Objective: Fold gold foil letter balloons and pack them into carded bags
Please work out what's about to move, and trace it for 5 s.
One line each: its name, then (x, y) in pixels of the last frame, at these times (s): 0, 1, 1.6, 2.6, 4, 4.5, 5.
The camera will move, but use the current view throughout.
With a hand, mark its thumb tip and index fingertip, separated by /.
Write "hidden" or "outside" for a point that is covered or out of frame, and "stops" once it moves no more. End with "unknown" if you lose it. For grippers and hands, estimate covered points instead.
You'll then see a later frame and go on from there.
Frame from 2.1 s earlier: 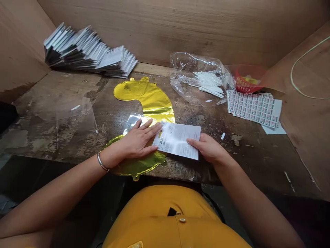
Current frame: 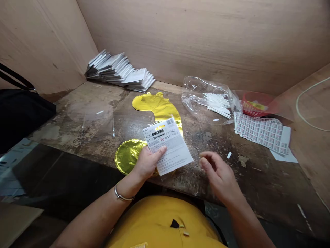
white printed packaging card: (168, 146) (183, 147) (184, 155) (184, 152) (164, 142) stops
clear plastic packaging sleeve: (167, 143) (183, 146) (184, 155) (184, 152) (164, 142) (165, 146) (164, 143)
left hand: (169, 148)/(170, 144) (187, 172)/(185, 169) (188, 178)/(188, 176) (192, 175)/(187, 172) (171, 158)/(172, 144) (171, 159)/(168, 149) (172, 155)/(168, 155)
right hand: (192, 160)/(190, 161) (190, 163)/(197, 148) (189, 175)/(183, 171) (185, 172)/(184, 176) (224, 116)/(223, 116) (219, 106)/(224, 116) unknown

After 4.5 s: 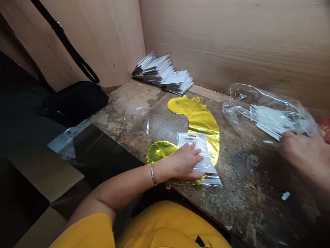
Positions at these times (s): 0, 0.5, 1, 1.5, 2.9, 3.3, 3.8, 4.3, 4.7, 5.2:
white printed packaging card: (196, 153) (196, 150) (195, 147) (197, 148) (189, 154) (199, 155) (204, 154) (203, 153) (202, 153) (207, 157)
clear plastic packaging sleeve: (197, 156) (197, 153) (195, 149) (198, 149) (190, 155) (199, 158) (203, 157) (203, 155) (202, 155) (206, 159)
white plastic straw: hidden hidden (247, 189) (240, 189) (205, 164) hidden hidden hidden hidden hidden
left hand: (204, 174)/(200, 161) (205, 169)/(199, 168) (205, 164)/(199, 166) (207, 164)/(202, 165) (200, 163)/(203, 144) (192, 168)/(198, 165) (185, 176)/(193, 173) (184, 175)/(191, 173) (184, 174)/(190, 173) (191, 175)/(192, 177)

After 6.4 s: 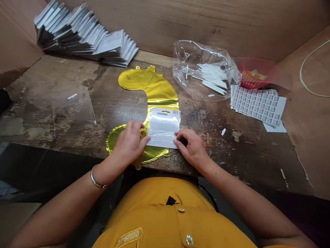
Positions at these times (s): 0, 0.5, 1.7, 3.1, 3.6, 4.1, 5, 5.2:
white printed packaging card: (164, 127) (171, 120) hidden hidden hidden hidden hidden hidden
clear plastic packaging sleeve: (164, 127) (171, 120) hidden hidden hidden hidden hidden hidden
left hand: (149, 136)/(147, 131) (158, 127)/(157, 125) (110, 90)/(105, 73) (27, 96)/(34, 96) (39, 110)/(34, 97) (85, 132)/(93, 137) (127, 140)/(126, 145) (127, 137)/(127, 142)
right hand: (177, 141)/(178, 142) (182, 134)/(183, 125) (163, 134)/(160, 127) (163, 133)/(160, 127) (142, 164)/(135, 151) (140, 147)/(141, 150) (147, 138)/(143, 126) (138, 148)/(136, 146)

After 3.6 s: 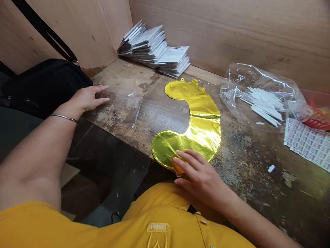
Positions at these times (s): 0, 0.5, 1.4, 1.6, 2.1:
left hand: (107, 100)/(107, 90) (148, 129)/(147, 134) (169, 144)/(167, 149) (169, 141)/(168, 146) (170, 139)/(168, 147)
right hand: (180, 171)/(176, 158) (182, 155)/(181, 158) (189, 148)/(188, 136) (182, 156)/(179, 153) (184, 151)/(186, 154)

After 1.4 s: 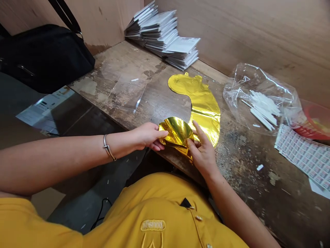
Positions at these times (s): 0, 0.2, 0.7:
right hand: (188, 140)/(188, 128) (181, 146)/(178, 143) (182, 141)/(184, 145)

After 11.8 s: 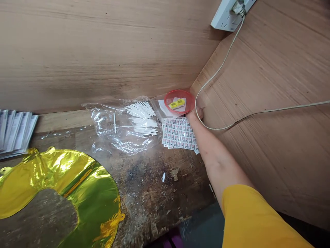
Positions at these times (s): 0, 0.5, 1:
black-handled scissors: hidden (202, 109) (160, 178)
right hand: (187, 106)/(189, 107) (205, 106)/(201, 105) (157, 166)/(160, 170)

